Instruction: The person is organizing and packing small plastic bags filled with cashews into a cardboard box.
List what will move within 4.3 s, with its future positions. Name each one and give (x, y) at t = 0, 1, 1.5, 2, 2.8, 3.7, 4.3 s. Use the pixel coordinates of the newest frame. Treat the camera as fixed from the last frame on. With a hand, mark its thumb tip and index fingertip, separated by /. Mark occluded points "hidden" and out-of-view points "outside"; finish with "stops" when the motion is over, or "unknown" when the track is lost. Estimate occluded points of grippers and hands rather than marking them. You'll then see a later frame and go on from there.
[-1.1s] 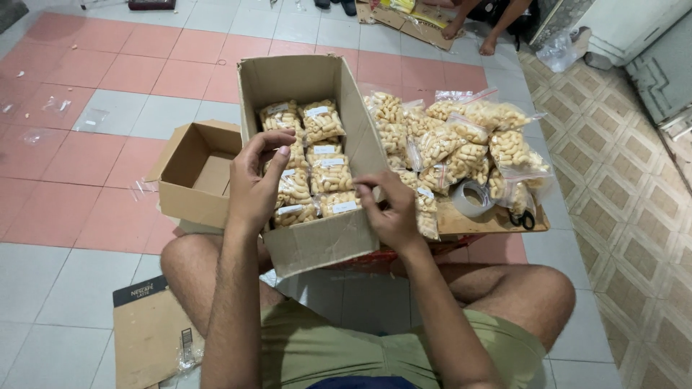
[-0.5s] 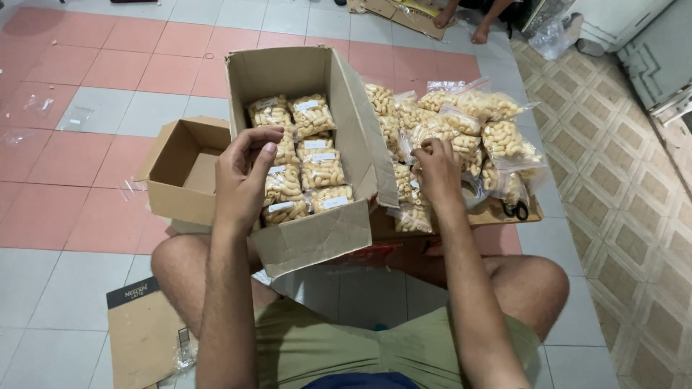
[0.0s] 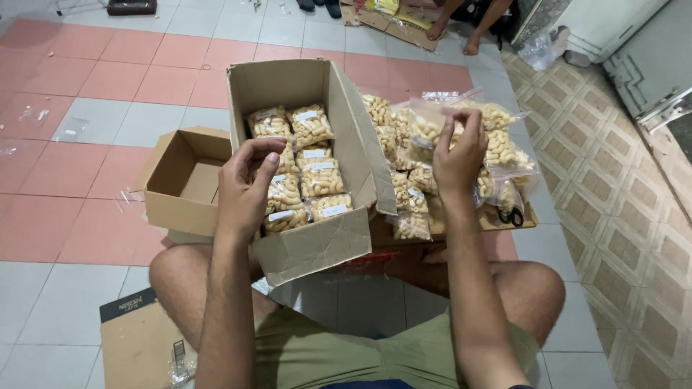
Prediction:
small labeled plastic bag of cashews: (438, 126) (291, 175) (306, 173) (305, 172) (306, 171) (307, 167) (302, 169)
left hand: (277, 153)/(285, 148) (285, 157)/(283, 145) (293, 159)/(289, 155) (290, 157)/(288, 154) (311, 170)/(290, 160) (317, 193)/(277, 138) (303, 184)/(265, 136)
right hand: (450, 120)/(453, 120) (302, 159)/(303, 151) (316, 160)/(313, 148) (310, 163)/(304, 144) (322, 148)/(311, 146) (313, 223)/(305, 125) (309, 189)/(303, 152)

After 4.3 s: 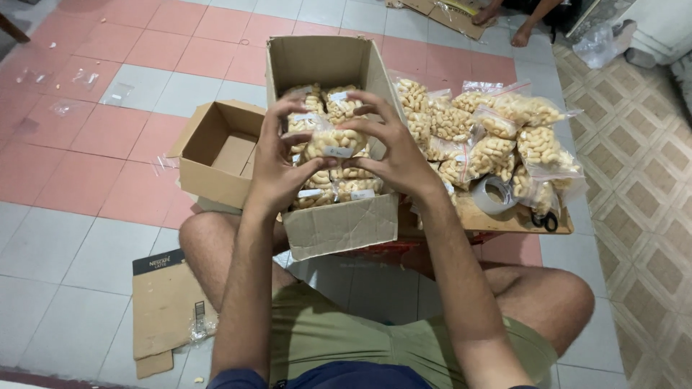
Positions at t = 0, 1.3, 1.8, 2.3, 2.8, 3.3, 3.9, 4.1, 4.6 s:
small labeled plastic bag of cashews: (336, 144) (339, 131) (342, 134) (334, 105) (338, 121) (337, 128) (344, 130) stops
left hand: (335, 159)/(303, 108) (340, 154)/(326, 118) (344, 153)/(328, 114) (295, 130)/(289, 103) (306, 138)/(295, 110) (315, 144)/(298, 113) stops
right hand: (340, 166)/(338, 127) (352, 152)/(348, 111) (347, 167)/(342, 110) (347, 131)/(348, 85) (350, 149)/(339, 88) (348, 148)/(343, 116) (356, 151)/(347, 121) (357, 151)/(340, 119) (362, 184)/(354, 170)

